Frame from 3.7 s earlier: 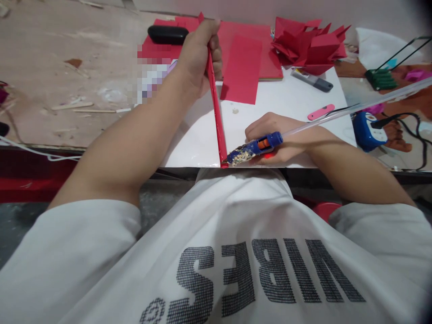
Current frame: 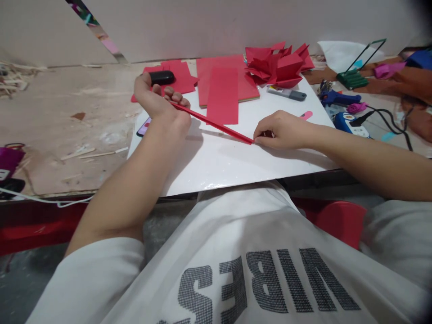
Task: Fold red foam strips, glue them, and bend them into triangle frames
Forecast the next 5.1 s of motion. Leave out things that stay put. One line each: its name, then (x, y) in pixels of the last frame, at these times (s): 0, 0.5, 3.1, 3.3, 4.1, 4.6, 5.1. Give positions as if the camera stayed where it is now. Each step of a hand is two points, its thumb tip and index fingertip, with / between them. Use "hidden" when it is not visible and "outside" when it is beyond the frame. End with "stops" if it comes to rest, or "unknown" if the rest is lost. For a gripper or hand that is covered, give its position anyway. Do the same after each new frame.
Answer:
folded red foam strip: (203, 118) (223, 133) (257, 150) (254, 152) stops
left hand: (146, 70)/(155, 88) (205, 66)/(210, 86) (248, 197)/(249, 162) (248, 194)/(249, 161) (243, 189)/(234, 162) (236, 188)/(226, 164) (254, 184)/(244, 163)
right hand: (257, 141)/(258, 144) (254, 135)/(247, 138) unknown

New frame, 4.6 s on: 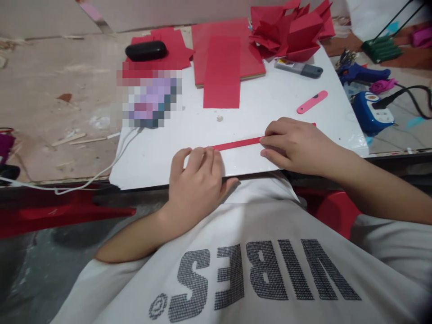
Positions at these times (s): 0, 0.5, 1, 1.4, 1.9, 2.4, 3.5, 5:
folded red foam strip: (256, 140) (255, 139) (256, 139) (252, 140) (256, 138) (258, 148) (234, 124) (215, 90)
left hand: (236, 178)/(225, 151) (256, 174)/(246, 151) (243, 178)/(220, 154) (229, 176)/(208, 154) (232, 154)/(228, 155) (221, 152)/(224, 161) (249, 115)/(235, 118) (225, 69)/(208, 81)
right hand: (264, 150)/(261, 152) (260, 147)/(257, 150) (277, 139)/(272, 146) (286, 137)/(282, 146) (287, 134)/(282, 139) (292, 139)/(291, 146) (250, 74)/(248, 76) (247, 72)/(282, 83)

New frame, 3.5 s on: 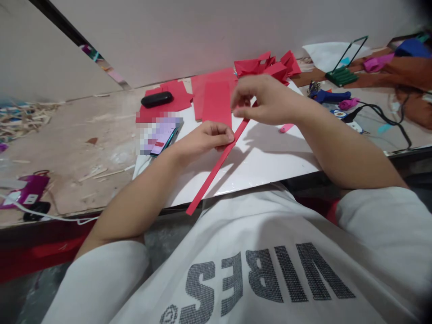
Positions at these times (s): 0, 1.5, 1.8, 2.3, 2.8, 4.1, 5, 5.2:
folded red foam strip: (229, 148) (211, 125) (212, 127) (214, 130) (222, 131) (219, 121) (223, 131) (223, 131)
left hand: (239, 141)/(229, 144) (217, 110)/(206, 119) (217, 117)/(205, 119) (217, 119)/(210, 121) (226, 119)/(217, 122) (225, 112)/(211, 127) (226, 133)/(221, 138) unknown
right hand: (236, 112)/(235, 113) (234, 111)/(260, 116) (252, 132)/(256, 130) (264, 135)/(262, 134) (237, 124)/(242, 130) (227, 110)/(247, 116) (224, 100)/(236, 107) (217, 117)/(236, 119)

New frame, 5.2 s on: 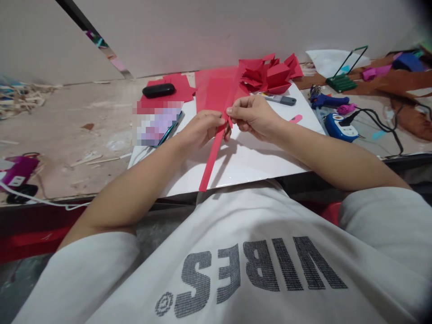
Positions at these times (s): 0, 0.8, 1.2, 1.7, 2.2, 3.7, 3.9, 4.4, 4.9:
folded red foam strip: (223, 124) (218, 126) (212, 105) (206, 103) (206, 103) (208, 122) stops
right hand: (219, 110)/(237, 113) (235, 106)/(245, 107) (230, 101)/(248, 111) (237, 102)/(250, 118) (234, 112)/(246, 124) (263, 157)/(241, 132) (257, 155)/(240, 132) (256, 147)/(243, 115) (251, 107)/(257, 105)

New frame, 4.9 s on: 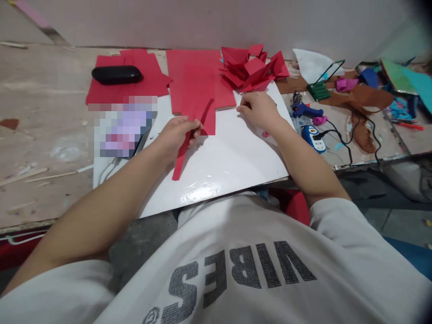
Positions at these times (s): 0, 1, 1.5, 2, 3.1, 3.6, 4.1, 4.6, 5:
folded red foam strip: (190, 127) (191, 128) (191, 132) (196, 131) (205, 143) (204, 143) (204, 146) (206, 148) (210, 147)
left hand: (202, 123)/(198, 127) (201, 124)/(200, 128) (206, 124)/(203, 128) (209, 127)/(206, 130) (217, 129)/(209, 148) (214, 124)/(208, 145) (217, 127)/(208, 147) (219, 131)/(208, 152) (219, 131)/(208, 151)
right hand: (237, 108)/(243, 108) (233, 115)/(247, 120) (228, 125)/(228, 129) (223, 118)/(238, 130) (208, 138)/(218, 141) (210, 126)/(222, 137) (206, 129)/(220, 138) (207, 132)/(221, 136) (205, 149)/(213, 141)

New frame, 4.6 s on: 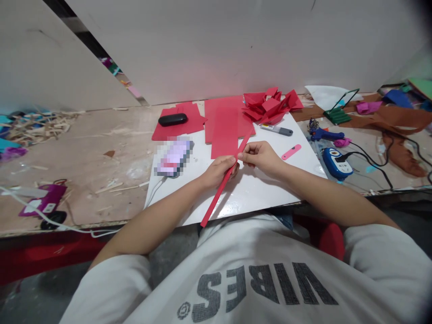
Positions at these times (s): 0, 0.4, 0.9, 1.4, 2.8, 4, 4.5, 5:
left hand: (241, 156)/(232, 173) (241, 156)/(232, 173) (241, 156)/(233, 171) (248, 159)/(234, 169) (240, 165)/(242, 167) (242, 162)/(236, 176) (242, 162)/(237, 174) (236, 165)/(238, 172)
right hand: (232, 157)/(243, 160) (229, 171)/(235, 165) (229, 169)/(238, 164) (235, 148)/(248, 161) (245, 142)/(251, 154) (240, 156)/(246, 160) (242, 150)/(247, 158) (243, 148)/(248, 157)

